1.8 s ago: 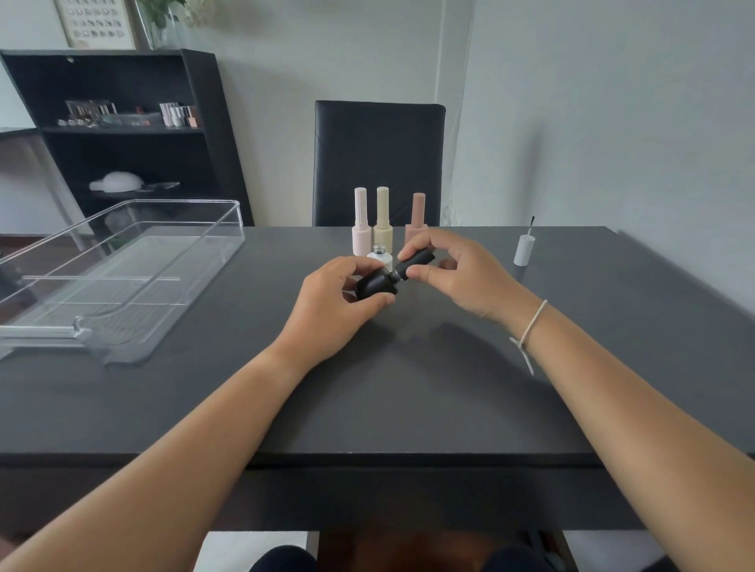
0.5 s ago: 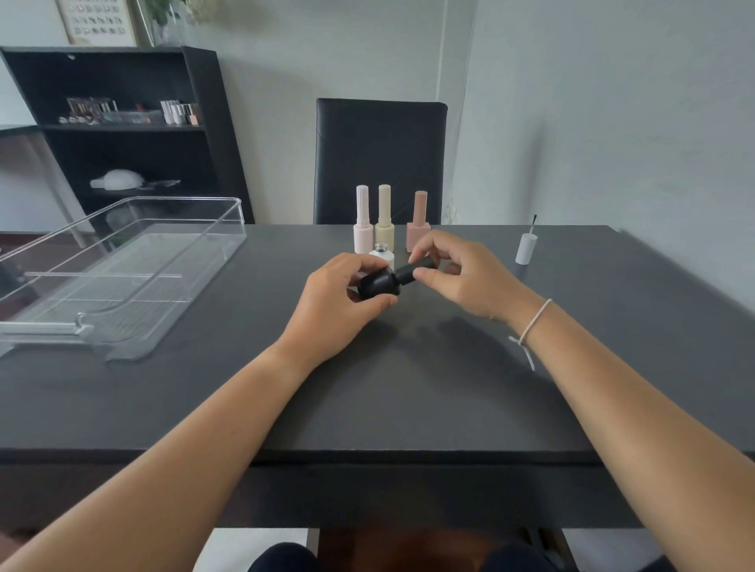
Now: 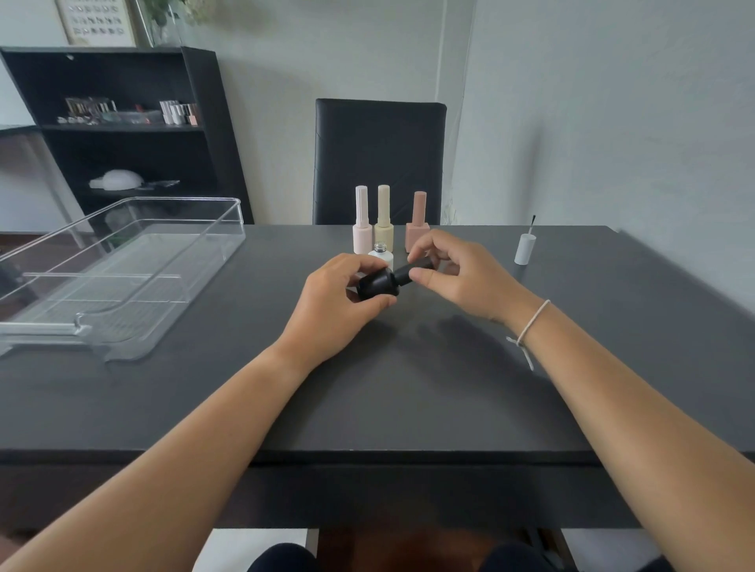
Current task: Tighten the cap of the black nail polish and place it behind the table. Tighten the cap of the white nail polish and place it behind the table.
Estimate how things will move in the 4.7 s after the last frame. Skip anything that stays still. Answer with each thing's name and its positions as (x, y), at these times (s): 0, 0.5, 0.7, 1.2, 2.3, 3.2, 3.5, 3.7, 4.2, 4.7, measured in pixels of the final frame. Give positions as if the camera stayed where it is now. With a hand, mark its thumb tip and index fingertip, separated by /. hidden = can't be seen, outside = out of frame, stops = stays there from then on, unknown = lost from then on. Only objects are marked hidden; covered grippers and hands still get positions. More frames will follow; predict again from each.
black nail polish bottle: (379, 282) (379, 282) (378, 281) (379, 282) (452, 235) (458, 229) stops
white nail polish bottle: (382, 256) (382, 256) (382, 256) (382, 256) (382, 256) (385, 267) (387, 270) (389, 271) (384, 263) (382, 266)
white nail polish brush cap: (525, 248) (525, 248) (525, 248) (525, 248) (525, 248) (525, 248) (524, 244) (520, 246) (476, 244) (450, 248)
left hand: (392, 298)/(389, 266) (392, 298)/(389, 265) (392, 297)/(389, 266) (392, 297)/(389, 264) (390, 267)/(365, 229) (387, 273)/(378, 250) (390, 276)/(381, 253) stops
right hand: (409, 270)/(411, 266) (409, 270)/(413, 267) (408, 258)/(423, 281) (407, 256)/(425, 280) (451, 207)/(452, 214) (535, 206)/(557, 199) (516, 241)/(532, 235) (521, 239)/(518, 249) (470, 235)/(471, 233) (437, 251)/(417, 245)

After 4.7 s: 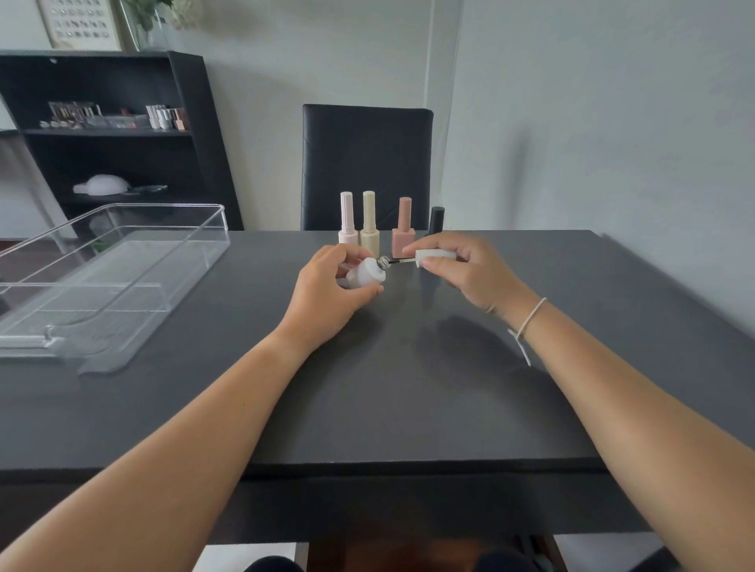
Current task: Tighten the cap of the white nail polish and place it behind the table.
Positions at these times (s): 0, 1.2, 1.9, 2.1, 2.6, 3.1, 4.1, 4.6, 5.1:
white nail polish brush cap: (434, 256) (421, 264) (410, 271) (411, 270) (409, 269) stops
left hand: (379, 284)/(372, 259) (384, 295)/(382, 264) (387, 298)/(385, 267) (387, 297)/(385, 268) (387, 297)/(385, 266) (387, 296)/(383, 264) (387, 293)/(386, 258) stops
right hand: (422, 257)/(402, 251) (413, 267)/(391, 259) (397, 278)/(399, 271) (398, 269)/(402, 273) (408, 276)/(405, 267) (403, 269)/(408, 265) (409, 251)/(417, 271) stops

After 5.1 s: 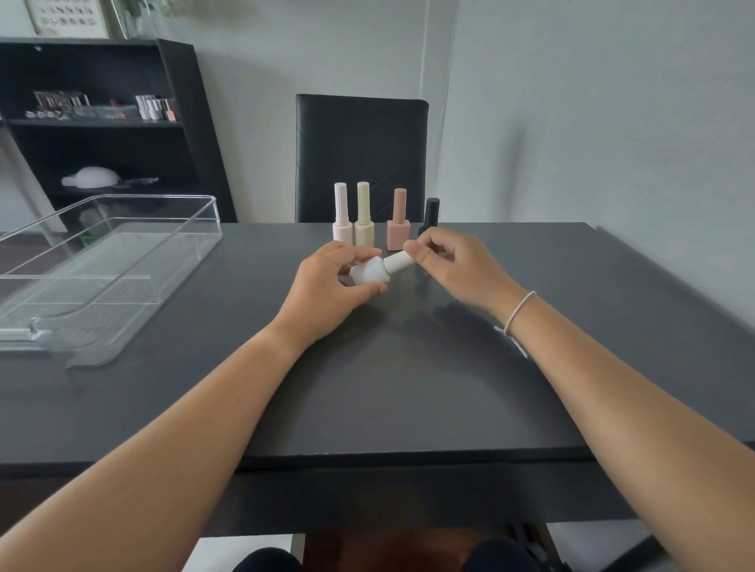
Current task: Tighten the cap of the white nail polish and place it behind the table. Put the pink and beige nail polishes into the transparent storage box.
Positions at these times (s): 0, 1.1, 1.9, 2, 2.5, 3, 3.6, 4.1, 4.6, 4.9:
white nail polish bottle: (370, 271) (371, 273) (410, 268) (426, 253) (456, 242) stops
white nail polish brush cap: (399, 261) (400, 261) (426, 240) (443, 227) (458, 219) stops
left hand: (383, 285)/(381, 249) (383, 286)/(383, 250) (393, 285)/(389, 249) (393, 288)/(390, 253) (394, 301)/(394, 287) (395, 300)/(394, 288) (395, 301)/(394, 288) (386, 292)/(388, 283) (325, 204)/(326, 185) (340, 200)/(340, 181)
right hand: (404, 244)/(414, 264) (404, 255)/(407, 258) (432, 223)/(424, 224) (453, 208)/(442, 207) (465, 205)/(451, 199) (465, 203)/(453, 197) (471, 202)/(462, 189) (448, 218)/(438, 213) (372, 197)/(366, 179) (362, 183)/(360, 169)

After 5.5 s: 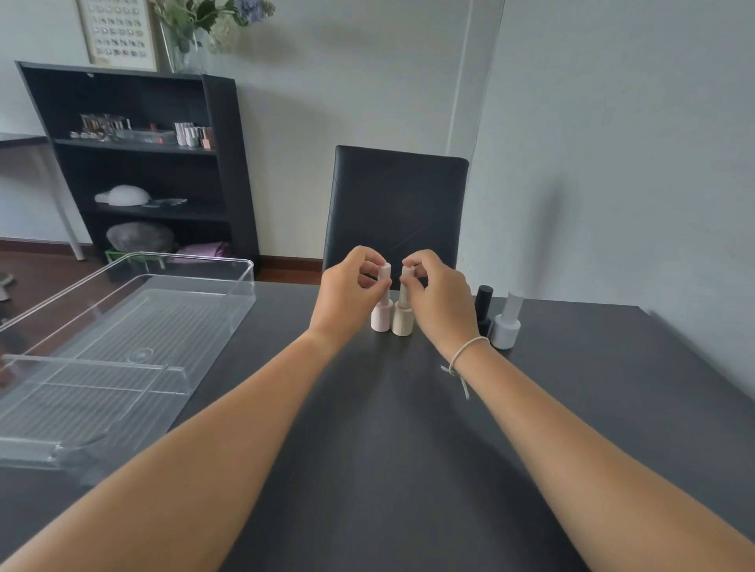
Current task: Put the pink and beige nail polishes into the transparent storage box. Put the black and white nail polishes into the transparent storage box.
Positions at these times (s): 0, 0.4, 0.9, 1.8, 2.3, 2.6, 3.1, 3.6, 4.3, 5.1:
black nail polish bottle: (483, 314) (483, 314) (483, 314) (483, 314) (483, 314) (483, 314) (483, 314) (483, 327) (440, 329) (122, 279)
white nail polish bottle: (505, 330) (505, 330) (505, 330) (505, 330) (505, 330) (505, 330) (505, 330) (506, 332) (473, 341) (174, 282)
white nail polish brush cap: (513, 307) (513, 307) (513, 307) (513, 307) (513, 307) (513, 307) (513, 307) (514, 303) (480, 308) (164, 249)
pale pink round nail polish bottle: (382, 310) (313, 242) (176, 254) (215, 281) stops
beige nail polish bottle: (403, 313) (355, 265) (213, 255) (234, 281) stops
left hand: (386, 274)/(385, 267) (311, 198)/(306, 187) (167, 210)/(161, 201) (210, 246)/(208, 239) (217, 212)/(215, 195) (326, 207)/(327, 193) (483, 309)/(491, 287) (489, 311)/(493, 288) (443, 304)/(449, 290) (120, 248)/(118, 229)
right hand: (407, 271)/(403, 264) (352, 218)/(353, 211) (205, 202)/(210, 198) (223, 238)/(228, 236) (264, 238)/(266, 218) (370, 245)/(373, 221) (526, 299)/(525, 280) (515, 304)/(512, 293) (474, 303)/(480, 298) (155, 231)/(152, 229)

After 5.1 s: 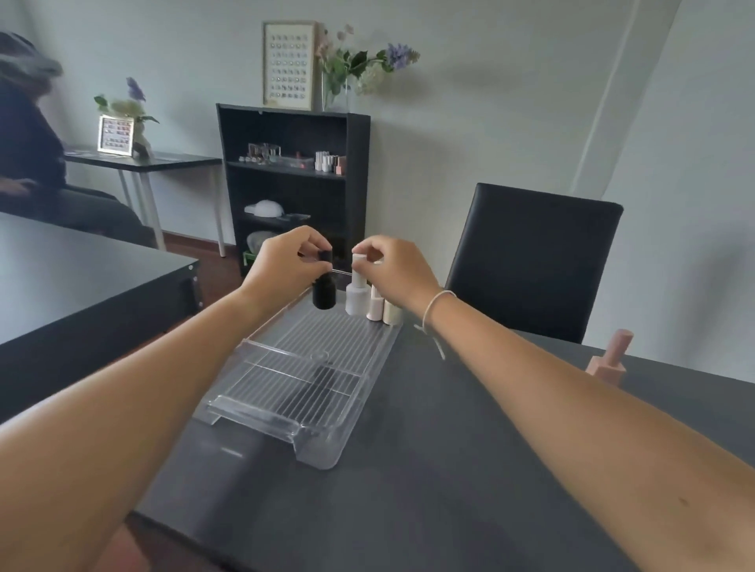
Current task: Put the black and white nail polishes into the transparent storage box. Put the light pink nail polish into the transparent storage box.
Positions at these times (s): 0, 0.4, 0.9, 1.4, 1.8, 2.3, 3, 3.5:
black nail polish bottle: (323, 290) (323, 293) (339, 297) stops
white nail polish brush cap: (359, 270) (343, 275) (356, 282) (358, 280) stops
left hand: (327, 265)/(329, 250) (324, 273)/(326, 261) (337, 278)/(340, 268) (337, 276)/(343, 265) (355, 254)/(356, 236) (550, 314)/(560, 292) (630, 351)/(637, 327) (612, 338)/(625, 334)
right hand: (357, 255)/(351, 252) (335, 268)/(339, 268) (359, 262)/(357, 260) (363, 263)/(361, 259) (429, 300)/(424, 287) (616, 411)/(612, 395) stops

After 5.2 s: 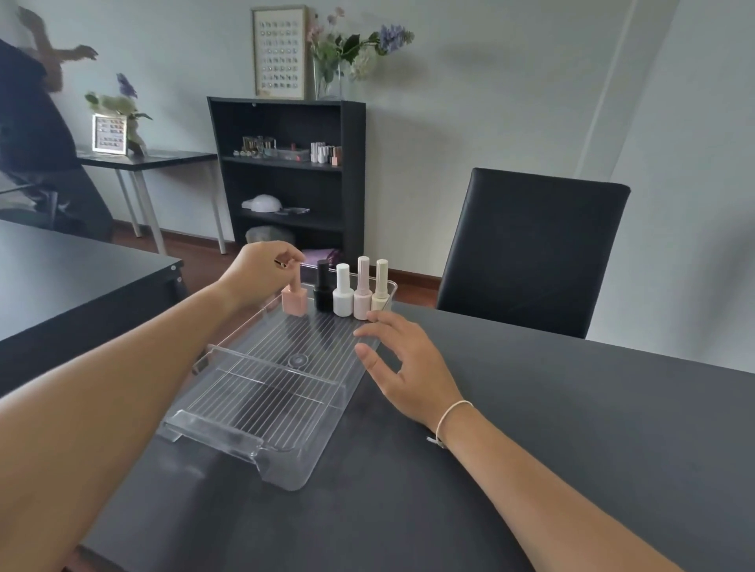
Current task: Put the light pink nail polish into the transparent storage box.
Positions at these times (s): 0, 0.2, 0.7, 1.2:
left hand: (290, 264)/(304, 260) (296, 261)/(309, 257) (301, 257)/(310, 251) (302, 257)/(310, 243)

